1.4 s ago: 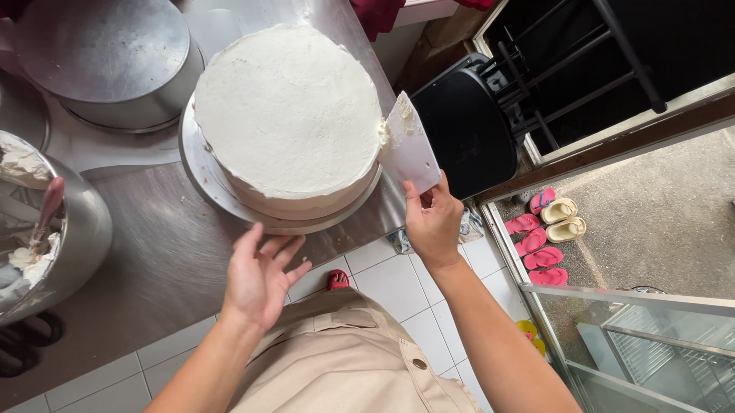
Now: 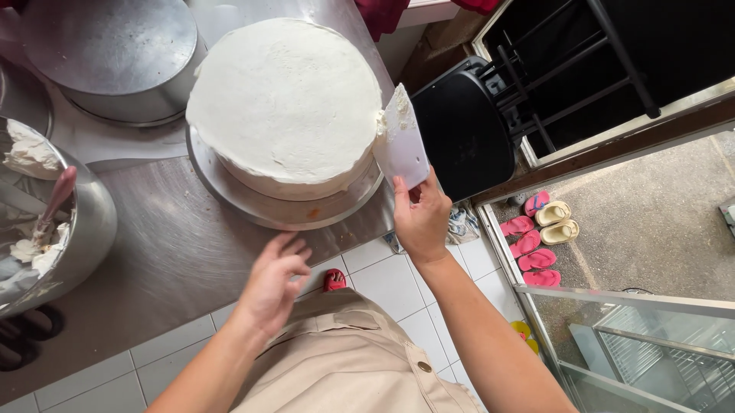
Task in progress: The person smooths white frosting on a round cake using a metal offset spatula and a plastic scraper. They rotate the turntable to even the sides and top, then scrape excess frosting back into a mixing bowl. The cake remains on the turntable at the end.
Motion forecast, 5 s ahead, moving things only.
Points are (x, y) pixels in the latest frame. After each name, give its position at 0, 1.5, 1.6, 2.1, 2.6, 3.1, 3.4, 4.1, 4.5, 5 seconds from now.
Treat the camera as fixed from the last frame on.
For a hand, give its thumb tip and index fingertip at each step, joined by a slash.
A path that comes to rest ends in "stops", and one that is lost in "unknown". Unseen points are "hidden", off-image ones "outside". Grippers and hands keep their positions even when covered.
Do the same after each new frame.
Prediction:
white plastic scraper: (401, 141) (402, 154) (401, 158) (404, 159) (406, 161) (404, 161) (404, 162) (395, 164) stops
round white frosted cake: (284, 107) (286, 116) (288, 117) (290, 120) (294, 122) (291, 116) (293, 115) (290, 111) (283, 120) (282, 126)
left hand: (293, 262)/(284, 223) (260, 226)/(244, 184) (276, 232)/(251, 192) (244, 221)/(221, 187) (299, 259)/(290, 223) (305, 256)/(283, 216) (267, 232)/(247, 192) (276, 234)/(243, 193) (274, 246)/(249, 202) (301, 254)/(276, 213)
right hand: (399, 177)/(406, 162) (397, 191)/(405, 176) (396, 195)/(405, 181) (399, 196)/(405, 186) (400, 197)/(408, 184) (397, 198)/(405, 186) (395, 198)/(403, 188) (388, 202)/(396, 190) stops

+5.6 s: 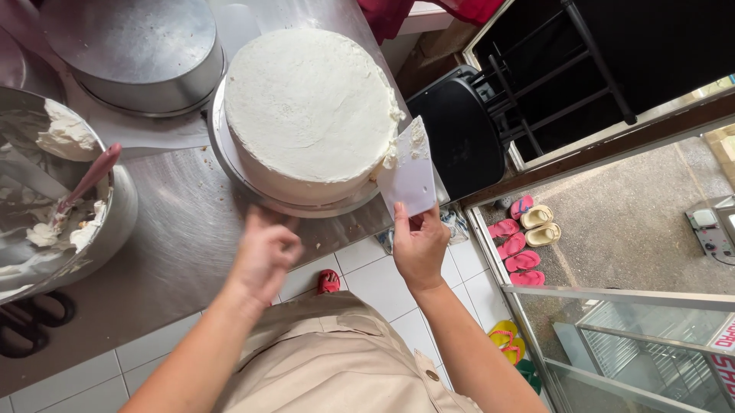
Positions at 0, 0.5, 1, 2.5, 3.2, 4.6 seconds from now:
white plastic scraper: (408, 171) (399, 186) (314, 204) (446, 211) (342, 29) (377, 118)
round white frosted cake: (310, 114) (303, 114) (282, 127) (282, 127) (355, 125) (344, 105)
metal cake turntable: (301, 134) (296, 133) (299, 139) (299, 139) (331, 157) (330, 144)
left hand: (292, 241)/(267, 198) (310, 254)/(294, 210) (172, 304)/(172, 255) (173, 309)/(150, 290) (283, 228)/(275, 204) (270, 205)/(252, 191)
right hand: (399, 205)/(405, 198) (392, 223)/(400, 214) (315, 250)/(330, 221) (444, 249)/(475, 221) (383, 30)/(353, 20) (409, 115)/(381, 115)

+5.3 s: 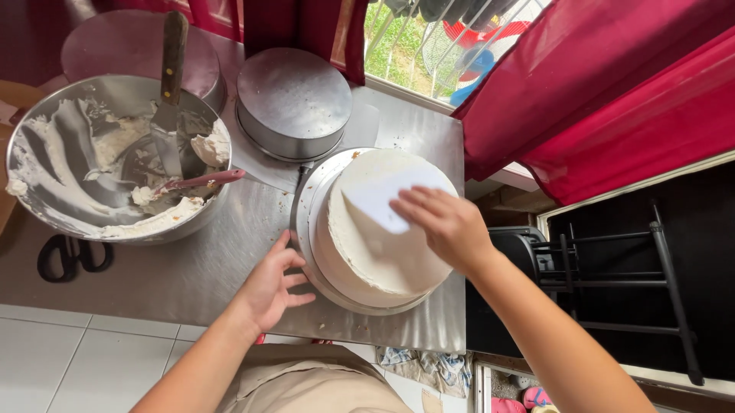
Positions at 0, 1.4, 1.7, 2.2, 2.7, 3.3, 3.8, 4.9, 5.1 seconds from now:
white plastic scraper: (393, 197) (380, 159) (376, 216) (381, 155) (393, 244) (338, 178) (435, 257) (539, 276) (505, 277)
round white frosted cake: (390, 224) (383, 231) (385, 222) (376, 222) (376, 215) (373, 225) (378, 226) (394, 224) (401, 224)
metal cake turntable: (370, 233) (370, 237) (367, 234) (364, 234) (359, 235) (361, 240) (358, 245) (372, 241) (381, 242)
left hand: (298, 261)/(286, 235) (293, 264)/(287, 243) (287, 241)/(289, 240) (285, 247)/(284, 238) (272, 202)/(289, 208) (276, 235)/(301, 246) (263, 195)/(285, 207) (278, 210)/(295, 219) (282, 229)/(293, 233)
right hand: (413, 210)/(393, 202) (411, 172)/(384, 162) (395, 232)/(378, 220) (411, 168)/(388, 158) (412, 259)/(394, 248) (370, 180)/(344, 179) (448, 263)/(433, 257) (533, 296)/(546, 285) (503, 300)/(516, 290)

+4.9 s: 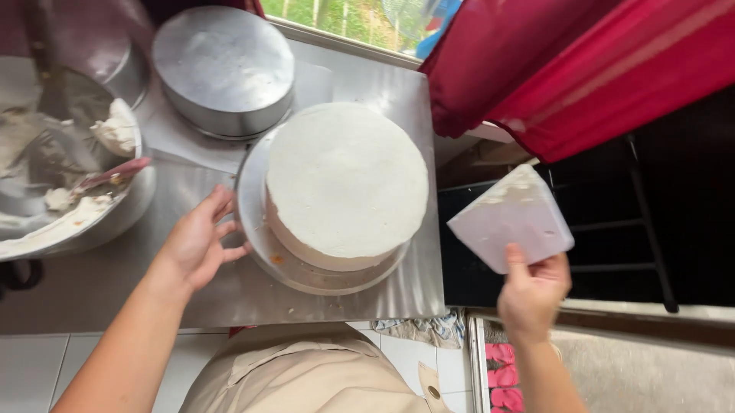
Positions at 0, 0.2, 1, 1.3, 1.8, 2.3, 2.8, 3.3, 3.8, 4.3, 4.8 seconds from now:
white plastic scraper: (513, 221) (479, 228) (456, 219) (456, 215) (455, 215) (458, 219) (457, 220) (452, 217) (452, 217) (453, 220) (453, 244)
left hand: (222, 186)/(247, 194) (227, 207)/(248, 209) (256, 222)/(275, 227) (294, 269)/(308, 274) (321, 303)/(299, 269) (264, 254)/(253, 217) (294, 291)/(276, 252) (338, 322)/(310, 281) (272, 260)/(270, 230) (271, 273)/(255, 241) (323, 311)/(312, 276)
right hand: (508, 243)/(521, 230) (479, 251)/(491, 240) (453, 247)/(461, 236) (453, 242)/(460, 231) (451, 242)/(458, 231) (455, 244)/(462, 233) (455, 245)/(464, 233) (451, 243)/(459, 231) (450, 243)/(458, 230) (450, 246)/(458, 233) (455, 274)/(461, 263)

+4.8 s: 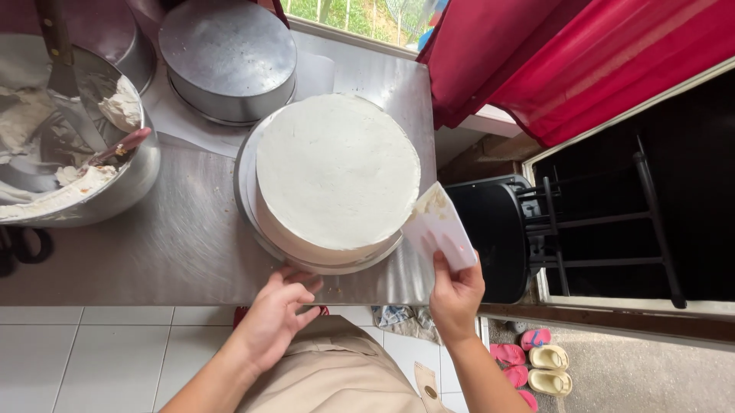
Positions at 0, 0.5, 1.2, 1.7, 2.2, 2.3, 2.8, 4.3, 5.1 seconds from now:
white plastic scraper: (438, 227) (500, 214) (134, 217) (35, 194) (67, 270) (83, 243) (86, 235) (109, 265) (300, 98)
round white frosted cake: (336, 178) (325, 165) (325, 165) (325, 165) (325, 165) (325, 165) (325, 165) (325, 165) (312, 179)
metal cake turntable: (322, 189) (302, 175) (302, 175) (302, 175) (302, 175) (302, 175) (302, 175) (302, 175) (294, 189)
steel mixing bowl with frosting: (63, 131) (63, 131) (63, 131) (160, 134) (127, 122) (133, 126) (99, 115) outside outside
left hand: (305, 290)/(297, 258) (299, 291)/(301, 261) (13, 250)/outside outside outside outside outside (95, 270)/(115, 215) (188, 238)/(204, 212)
right hand: (440, 257)/(446, 246) (501, 244)/(529, 209) (165, 233)/(136, 207) (69, 226)/(9, 198) (105, 294)/(52, 264) (109, 286)/(48, 241) (101, 285)/(45, 240) (146, 290)/(128, 277) (329, 119)/(296, 103)

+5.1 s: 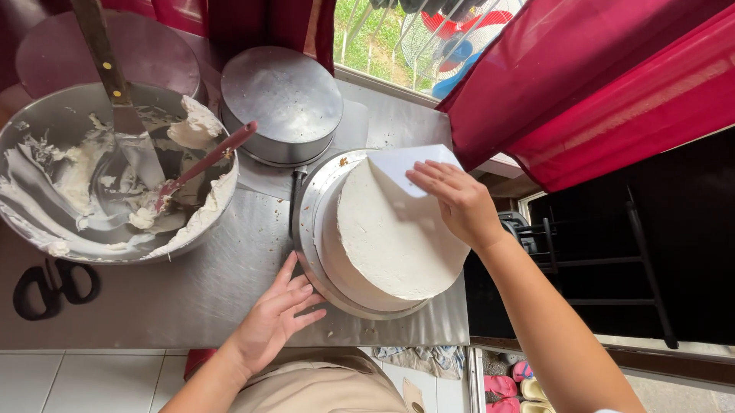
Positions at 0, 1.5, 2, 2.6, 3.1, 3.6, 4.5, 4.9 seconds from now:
white plastic scraper: (413, 168) (366, 183) (432, 259) (357, 208) (402, 210) (363, 221) (376, 223) (556, 285)
round white frosted cake: (397, 229) (391, 241) (373, 231) (373, 225) (371, 220) (378, 219) (382, 216) (389, 222)
metal cake turntable: (372, 235) (369, 240) (354, 240) (354, 238) (354, 238) (357, 239) (360, 237) (367, 240)
left hand: (305, 286)/(294, 256) (311, 292)/(300, 265) (268, 236)/(267, 225) (273, 241)/(285, 235) (262, 231)/(281, 231) (261, 217)/(283, 219) (263, 207)/(291, 212) (282, 237)/(307, 242)
right hand: (436, 186)/(412, 172) (393, 200)/(367, 193) (442, 275)/(429, 266) (381, 230)/(356, 220) (419, 228)/(405, 225) (383, 242)/(367, 237) (392, 247)/(378, 238) (546, 309)/(563, 301)

